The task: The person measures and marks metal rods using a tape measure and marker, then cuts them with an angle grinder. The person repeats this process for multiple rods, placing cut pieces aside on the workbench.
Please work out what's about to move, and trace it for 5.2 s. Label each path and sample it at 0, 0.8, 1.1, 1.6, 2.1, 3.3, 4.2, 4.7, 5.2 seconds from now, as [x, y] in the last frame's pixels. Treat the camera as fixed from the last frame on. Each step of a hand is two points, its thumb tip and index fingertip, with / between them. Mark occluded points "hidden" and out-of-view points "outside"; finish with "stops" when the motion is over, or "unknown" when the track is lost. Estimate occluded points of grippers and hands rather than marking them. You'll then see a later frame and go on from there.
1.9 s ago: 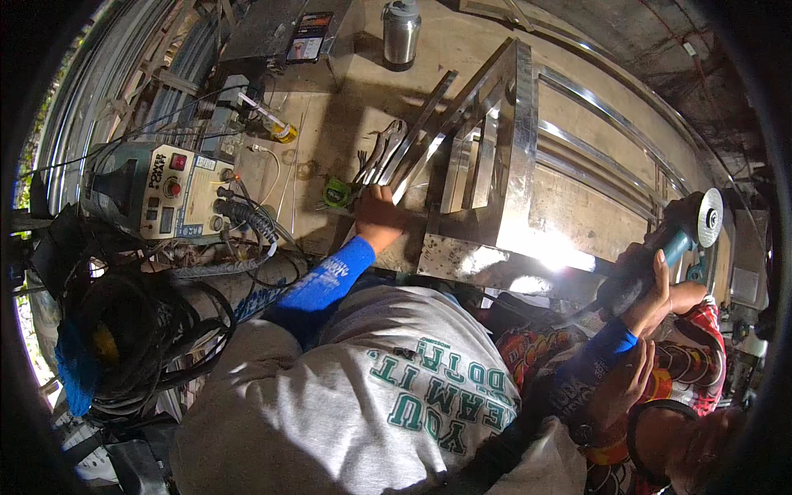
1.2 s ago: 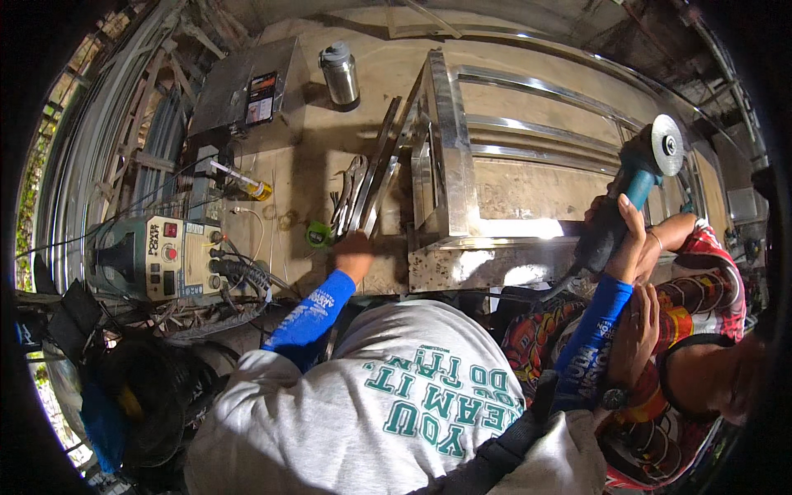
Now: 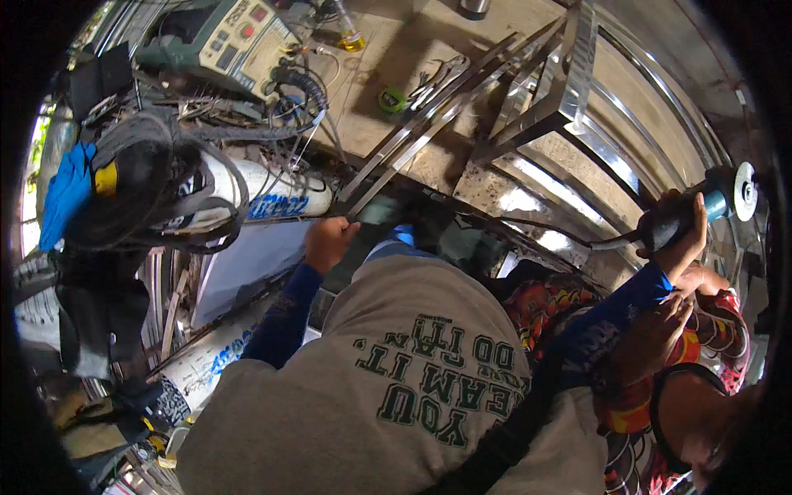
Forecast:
teal angle grinder: [699, 208] [699, 193] [697, 192] [698, 193] [691, 205] [429, 279] [399, 249] [401, 241] [401, 242]
square steel rod: [427, 134] [420, 150] [412, 180] [398, 177] [415, 176] [397, 178] [397, 169] [399, 168] [402, 164]
left hand: [352, 228]/[344, 232] [353, 232]/[349, 243] [359, 249]/[359, 259] [329, 256]/[335, 272] [346, 261]/[347, 276] [346, 265]/[337, 268] [343, 260]/[337, 261] stops
right hand: [697, 195]/[676, 190] [696, 180]/[684, 178] [696, 179]/[684, 176] [692, 180]/[680, 178] [703, 207]/[677, 178] [446, 282]/[427, 273] [386, 251]/[408, 261] [386, 244]/[409, 256] [385, 243]/[411, 256]

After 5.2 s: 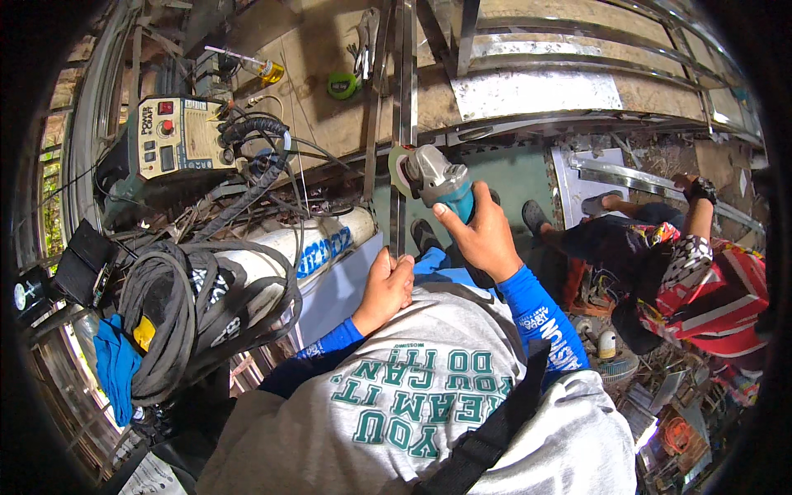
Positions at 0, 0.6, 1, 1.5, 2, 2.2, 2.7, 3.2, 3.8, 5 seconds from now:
teal angle grinder: [450, 198] [449, 195] [450, 194] [452, 193] [451, 193] [450, 193] [451, 193] [449, 193] [452, 194] [519, 203]
square steel rod: [397, 130] [398, 127] [399, 123] [399, 122] [400, 125] [400, 126] [402, 123] [401, 122] [402, 122] [335, 134]
left hand: [412, 258]/[404, 261] [411, 258]/[406, 258] [411, 256]/[406, 259] [410, 256]/[404, 258] [411, 256]/[405, 259] [411, 256]/[405, 259] [412, 256]/[404, 261] [412, 256]/[405, 261] [413, 255]/[407, 259] [297, 197]/[335, 182]
right hand: [436, 209]/[470, 206] [435, 208]/[466, 197] [436, 208]/[468, 204] [439, 208]/[469, 202] [436, 207]/[468, 204] [438, 205]/[468, 202] [438, 206]/[468, 201] [437, 206]/[467, 197] [439, 205]/[469, 197] [519, 198]/[521, 194]

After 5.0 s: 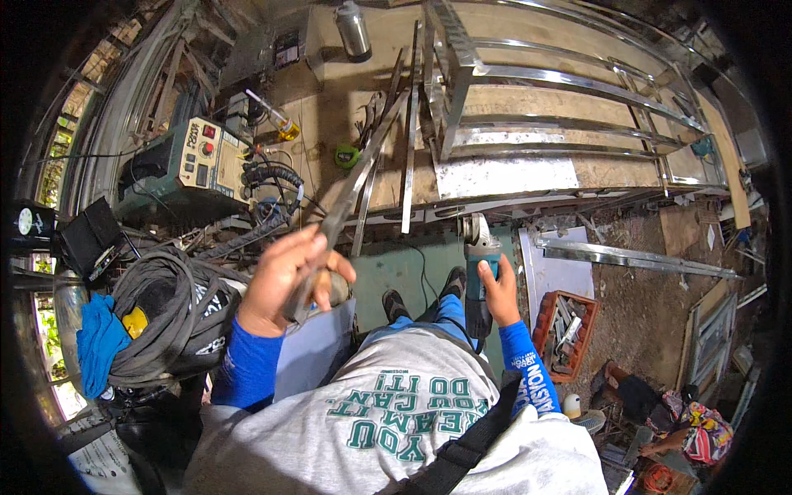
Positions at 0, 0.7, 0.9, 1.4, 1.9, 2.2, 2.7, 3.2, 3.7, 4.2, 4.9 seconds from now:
teal angle grinder: [480, 266] [515, 243] [525, 241] [520, 222] [510, 221] [503, 222] [553, 240] [586, 289] [586, 288] [570, 261] [538, 247]
square steel rod: [349, 192] [385, 156] [381, 223] [382, 197] [364, 229] [364, 195] [510, 167] [602, 186] [599, 195] [555, 185] [551, 186]
left hand: [315, 231]/[342, 228] [340, 226]/[354, 206] [378, 315]/[361, 274] [386, 293]/[379, 308] [393, 372]/[391, 370] [386, 364]/[377, 365] [412, 298]/[392, 306] [513, 235]/[500, 218] [506, 228]/[487, 227] [483, 214]/[463, 217] [481, 213]/[461, 212]
right hand: [480, 261]/[482, 259] [515, 237]/[514, 232] [525, 230]/[520, 223] [522, 215]/[516, 209] [514, 215]/[506, 213] [507, 216]/[499, 205] [563, 233]/[554, 235] [607, 287]/[587, 281] [604, 288]/[588, 280] [557, 264]/[581, 258] [527, 255]/[552, 244]

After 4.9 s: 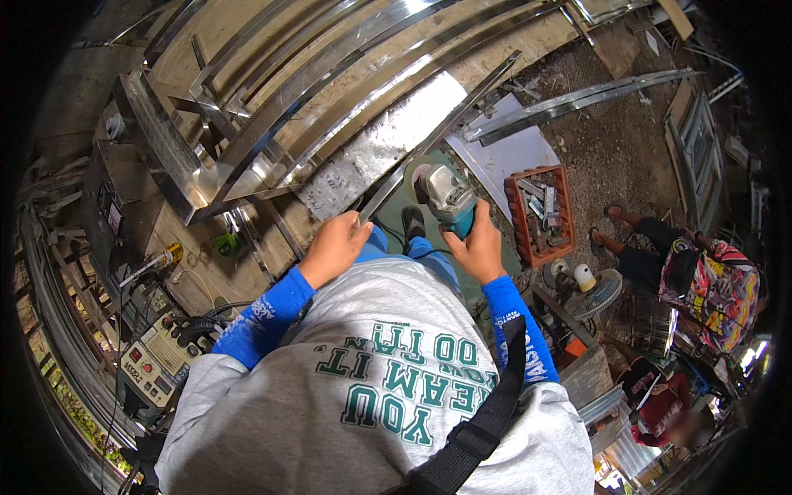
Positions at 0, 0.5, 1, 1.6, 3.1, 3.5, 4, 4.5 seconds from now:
teal angle grinder: [455, 213] [452, 212] [489, 225] [510, 219] [438, 195] [368, 220] [292, 216] [287, 219]
square steel rod: [436, 136] [437, 135] [423, 137] [409, 125] hidden hidden hidden hidden
square steel rod with holes: [280, 225] [280, 225] [280, 225] hidden [255, 224] [213, 271] [204, 288] [193, 297]
left hand: [370, 225]/[350, 238] [372, 227]/[352, 240] [359, 221]/[349, 215] [356, 169]/[350, 162] [352, 290]/[353, 300] [353, 348]/[358, 355] [355, 376]/[361, 387] [337, 387]/[343, 394]
right hand: [446, 230]/[471, 199] [443, 230]/[467, 198] [482, 222]/[492, 210] [513, 212]/[513, 207] [428, 216]/[430, 196] [363, 245]/[361, 224] [285, 221]/[294, 242] [298, 269]/[305, 259]

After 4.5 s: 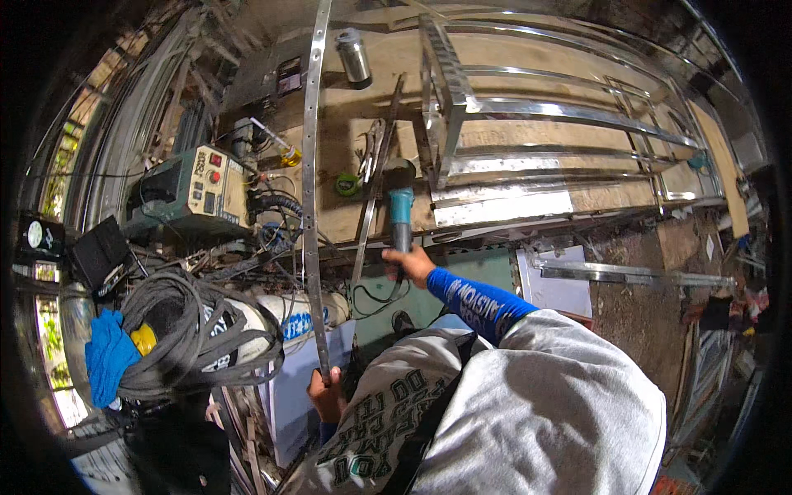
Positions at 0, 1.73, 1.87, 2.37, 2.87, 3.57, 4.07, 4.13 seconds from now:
square steel rod with holes: [309, 179] [527, 217] [561, 233] [597, 241] [603, 228] [704, 344] [650, 472] outside
left hand: [336, 365]/[331, 377] [372, 346]/[367, 343] [373, 340]/[369, 337] [388, 327]/[380, 326] [404, 314]/[399, 310] [466, 251]/[467, 244] [486, 266]/[490, 263] [488, 265]/[492, 263]
right hand: [387, 246]/[393, 247] [563, 214]/[529, 214] [595, 239]/[566, 252] [615, 240]/[604, 261] [642, 227]/[616, 242] [694, 310]/[677, 315] [648, 441]/[637, 437] [628, 476]/[617, 472]

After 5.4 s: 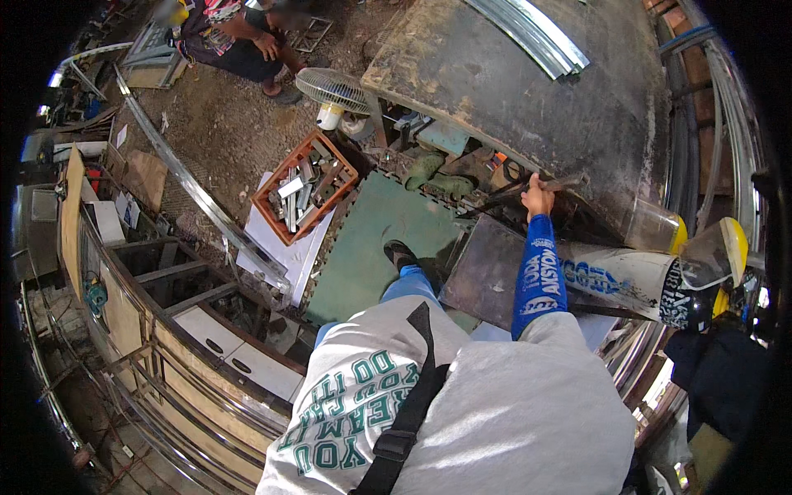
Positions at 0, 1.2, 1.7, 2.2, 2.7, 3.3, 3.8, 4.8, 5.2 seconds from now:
welded steel frame: [179, 427] [179, 427] [179, 427] [179, 427] [179, 427] [240, 479] [231, 483] [244, 478] [244, 478]
left hand: [328, 377]/[325, 375] [348, 383]/[346, 384] [364, 376]/[363, 375] [378, 379]/[369, 378] [323, 431]/[322, 428] outside outside outside outside
right hand: [537, 171]/[531, 185] [530, 189]/[536, 198] [381, 237]/[381, 229] [360, 204]/[361, 197] [227, 365]/[225, 361] [125, 375]/[131, 375] [135, 383]/[138, 381] [120, 425]/[113, 415] unknown

